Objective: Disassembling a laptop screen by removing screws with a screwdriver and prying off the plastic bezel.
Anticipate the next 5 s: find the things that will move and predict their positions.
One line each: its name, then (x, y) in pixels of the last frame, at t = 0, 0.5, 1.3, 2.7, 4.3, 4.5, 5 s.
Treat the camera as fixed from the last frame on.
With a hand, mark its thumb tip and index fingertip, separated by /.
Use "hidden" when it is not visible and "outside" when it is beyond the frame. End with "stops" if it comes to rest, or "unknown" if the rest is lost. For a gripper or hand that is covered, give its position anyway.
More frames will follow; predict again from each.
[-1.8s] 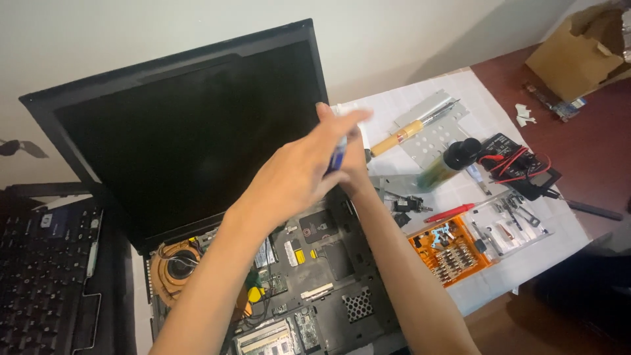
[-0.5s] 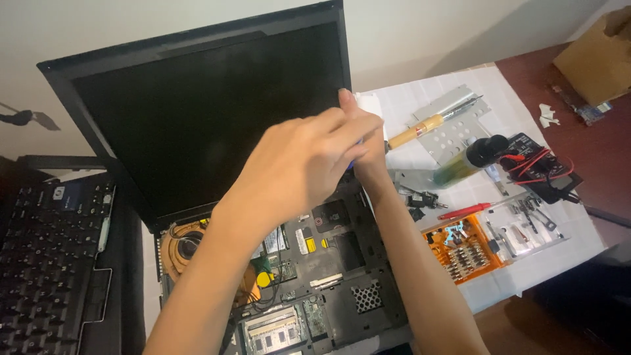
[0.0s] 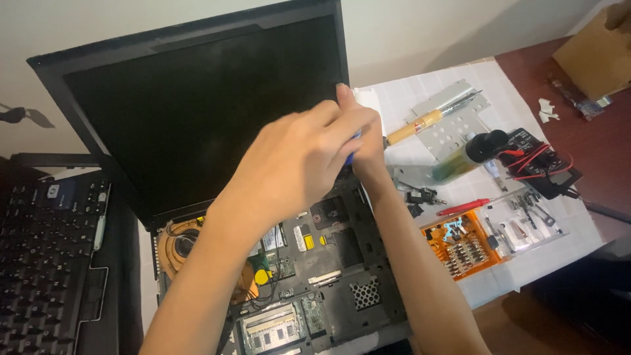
blue-handled screwdriver: (351, 156) (350, 157) (347, 158) hidden hidden hidden (358, 139)
left hand: (346, 144)/(358, 130) (314, 165)/(360, 89) (343, 144)/(347, 147) (358, 142)/(357, 157) (371, 156)/(377, 153) (377, 158)/(371, 151) (376, 139)/(386, 116)
right hand: (342, 94)/(327, 102) (330, 110)/(334, 122) (339, 97)/(339, 126) (341, 102)/(338, 87) (360, 105)/(356, 93) (364, 112)/(355, 95) (355, 118)/(349, 94)

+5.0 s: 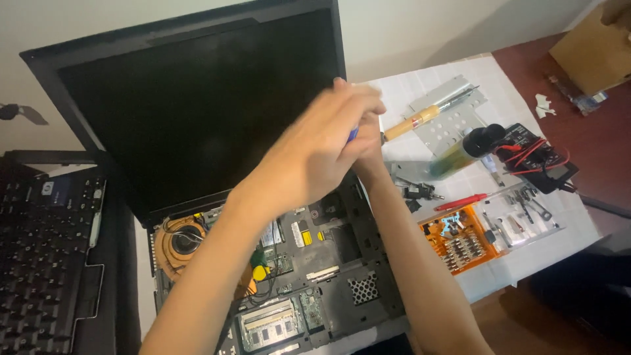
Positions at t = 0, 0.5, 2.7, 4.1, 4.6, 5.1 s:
blue-handled screwdriver: (352, 136) (358, 144) (358, 138) (343, 141) (334, 139) hidden
left hand: (370, 136)/(380, 113) (375, 144)/(389, 137) (378, 145)/(371, 113) (369, 140)/(340, 131) (366, 138)/(332, 133) (350, 170)/(352, 173)
right hand: (350, 115)/(344, 91) (343, 94)/(342, 92) (358, 108)/(340, 86) (337, 81)/(346, 124) (338, 81)/(341, 125) (337, 83)/(342, 117)

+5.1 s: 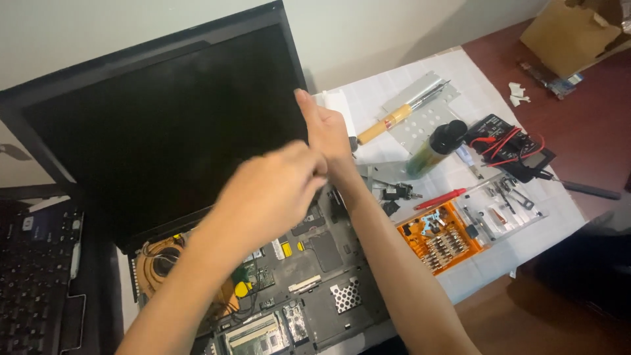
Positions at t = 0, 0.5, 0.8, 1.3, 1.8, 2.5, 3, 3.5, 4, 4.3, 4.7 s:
blue-handled screwdriver: hidden hidden hidden hidden hidden hidden (178, 190) (25, 240) outside (73, 223) (54, 228)
black laptop screen assembly: (166, 130) (168, 130) (166, 130) (169, 128) (169, 127) (194, 120) (171, 130) (192, 128) (184, 135) (172, 142) (176, 136)
left hand: (316, 179)/(320, 181) (304, 190)/(308, 187) (309, 190)/(307, 188) (310, 190)/(306, 187) (306, 191)/(305, 186) (408, 220)/(400, 223) (197, 184)/(209, 139) (37, 219)/outside (20, 224)/outside (77, 209)/(65, 206) (74, 206)/(49, 199)
right hand: (300, 93)/(310, 125) (307, 98)/(296, 120) (308, 98)/(298, 122) (305, 96)/(296, 126) (306, 98)/(297, 123) (306, 98)/(297, 131) (304, 110)/(296, 96) (295, 95)/(308, 135) (291, 99)/(290, 137) (288, 97)/(284, 128) (318, 99)/(309, 128)

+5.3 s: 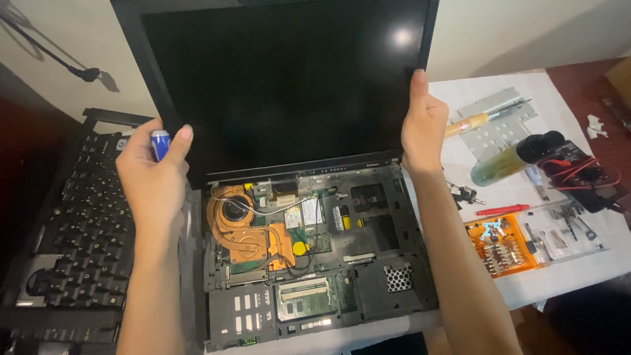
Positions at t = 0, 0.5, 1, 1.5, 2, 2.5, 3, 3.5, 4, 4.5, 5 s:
blue-handled screwdriver: (161, 146) (184, 152) (292, 196) (309, 194) (297, 188) (310, 191) (317, 194) (316, 205) (300, 198) (308, 197) (314, 194)
left hand: (189, 133)/(168, 126) (200, 141)/(174, 128) (295, 208)/(300, 188) (297, 207)/(310, 181) (298, 208)/(303, 181) (296, 207)/(308, 178) (295, 207)/(311, 181) (299, 219)/(311, 195) (300, 210)/(307, 189) (300, 211)/(310, 189) (304, 202)/(316, 182)

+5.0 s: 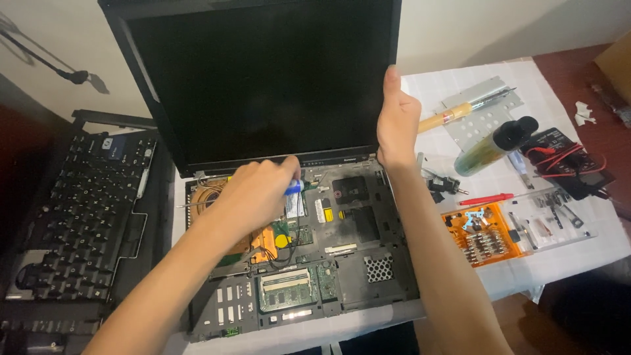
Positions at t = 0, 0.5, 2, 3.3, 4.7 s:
blue-handled screwdriver: (293, 187) (295, 197) (264, 191) (241, 191) (173, 198)
black laptop screen assembly: (264, 83) (265, 80) (267, 78) (273, 79) (280, 65)
left hand: (282, 195)/(295, 175) (275, 206)/(290, 183) (268, 202)/(270, 175) (259, 194)/(246, 178) (199, 189)/(191, 173)
right hand: (397, 74)/(380, 101) (394, 73)/(378, 100) (394, 69)/(386, 101) (401, 71)/(383, 92) (407, 63)/(391, 84)

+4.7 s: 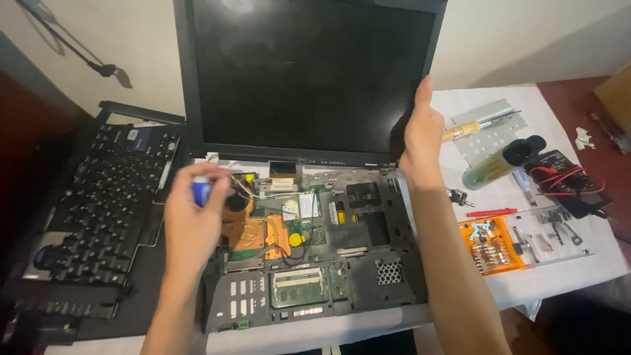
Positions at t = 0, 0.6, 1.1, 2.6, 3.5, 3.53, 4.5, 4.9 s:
blue-handled screwdriver: (201, 191) (172, 227) (201, 248) (216, 240) (216, 251) (215, 251) (246, 168) (266, 156)
black laptop screen assembly: (308, 74) (303, 161) (314, 204) stops
left hand: (226, 184)/(219, 168) (202, 217)/(192, 216) (216, 239)/(201, 264) (227, 237)/(207, 243) (224, 245)/(202, 253) (225, 245)/(202, 252) (257, 170)/(254, 146) (261, 154)/(259, 139)
right hand: (429, 80)/(409, 99) (408, 135)/(408, 155) (405, 188)/(407, 214) (339, 142)/(347, 134) (340, 142)/(347, 134) (340, 142)/(347, 134) (339, 148)/(338, 135) (343, 150)/(342, 138)

